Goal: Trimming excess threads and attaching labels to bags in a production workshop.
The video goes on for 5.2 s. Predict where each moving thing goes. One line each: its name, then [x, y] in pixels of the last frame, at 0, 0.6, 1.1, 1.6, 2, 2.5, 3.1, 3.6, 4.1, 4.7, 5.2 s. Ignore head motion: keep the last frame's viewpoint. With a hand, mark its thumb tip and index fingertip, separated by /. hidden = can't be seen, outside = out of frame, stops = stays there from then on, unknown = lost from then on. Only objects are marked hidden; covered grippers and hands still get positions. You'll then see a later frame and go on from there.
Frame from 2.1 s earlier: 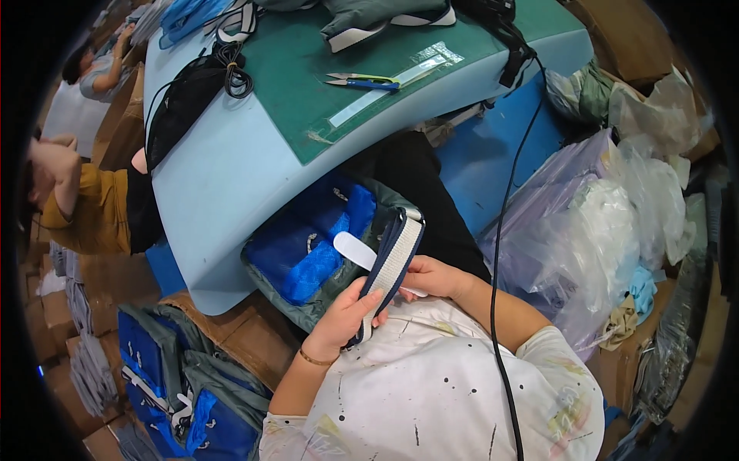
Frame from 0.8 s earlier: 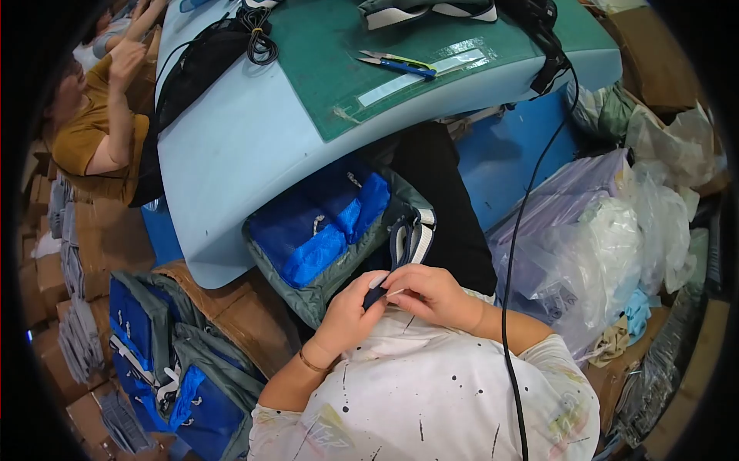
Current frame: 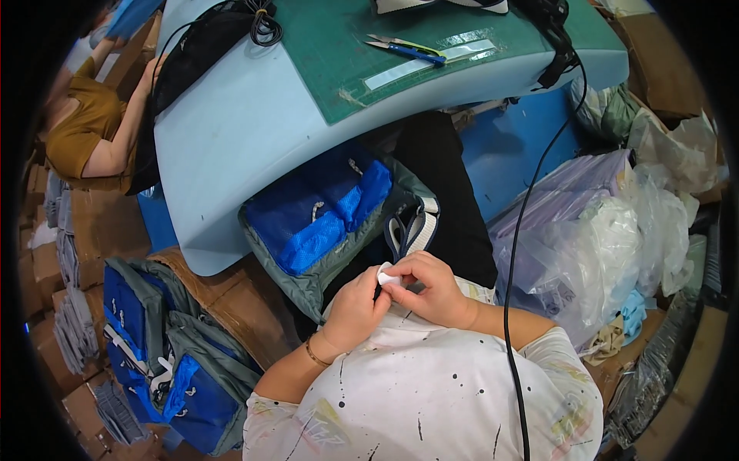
folded navy and white webbing strap: [406, 244] [409, 245] [409, 245] [414, 242] [413, 243] [412, 246] [411, 247] [414, 245] [415, 241] [389, 328] [389, 328]
white paper label strip: [388, 277] [388, 281] [383, 276] [383, 278] [384, 276] [383, 276] [385, 278] [385, 277] [385, 277] [362, 333] [368, 331]
left hand: [390, 290]/[386, 276] [384, 285]/[383, 277] [381, 282]/[381, 274] [377, 282]/[385, 264] [379, 288]/[379, 278] [379, 291]/[381, 278] [380, 293]/[383, 280] [378, 291]/[382, 273] [376, 291]/[382, 276] [344, 320]/[346, 315] [356, 324]/[354, 313]
right hand: [389, 289]/[391, 272] [391, 293]/[386, 282] [392, 289]/[390, 281] [387, 278]/[391, 278] [387, 278]/[388, 279] [386, 277]/[386, 276] [389, 279]/[384, 280] [387, 281]/[388, 277] [388, 282]/[396, 273] [376, 312]/[366, 305] [364, 309]/[371, 312]

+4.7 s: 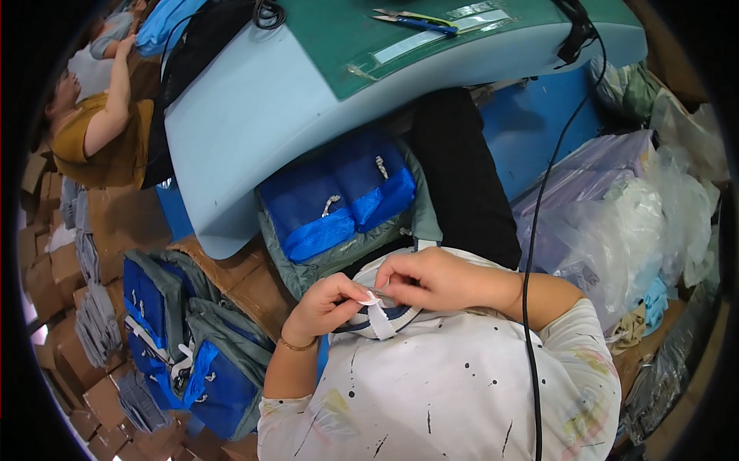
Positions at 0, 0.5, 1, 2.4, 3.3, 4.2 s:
folded navy and white webbing strap: [398, 313] [398, 313] [405, 309] [416, 309] [421, 295] [421, 295]
white paper label strip: [378, 316] [384, 314] [382, 303] [393, 311] [398, 294] [392, 289]
left hand: [360, 302]/[362, 297] [372, 307]/[370, 296] [364, 292]/[366, 289] [375, 313]/[379, 250] [383, 299]/[378, 284] [388, 300]/[390, 294]
right hand: [391, 294]/[382, 287] [380, 292]/[387, 294] [381, 282]/[384, 276] [381, 295]/[370, 266] [384, 272]/[388, 250] [372, 271]/[371, 252]

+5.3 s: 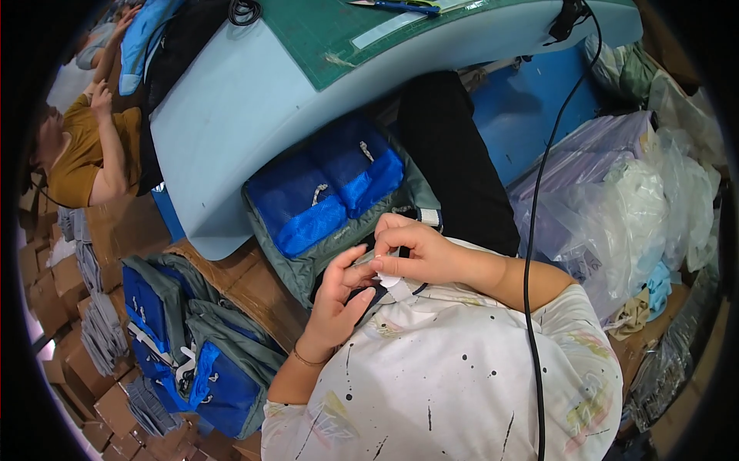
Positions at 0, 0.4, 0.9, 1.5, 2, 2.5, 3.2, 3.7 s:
folded navy and white webbing strap: [415, 287] [415, 287] [415, 287] [415, 287] [415, 287] [415, 287] [419, 225] [411, 289]
left hand: [372, 293]/[363, 251] [374, 299]/[367, 242] [372, 284]/[376, 273] [374, 287]/[364, 241] [373, 290]/[374, 249] [379, 291]/[380, 280] [395, 302]/[392, 258] [377, 292]/[379, 281]
right hand: [375, 267]/[386, 266] [365, 274]/[379, 269] [369, 259]/[384, 258] [372, 264]/[383, 262] [368, 258]/[380, 256] [372, 255]/[385, 255] [364, 280]/[373, 272] [371, 254]/[384, 253]

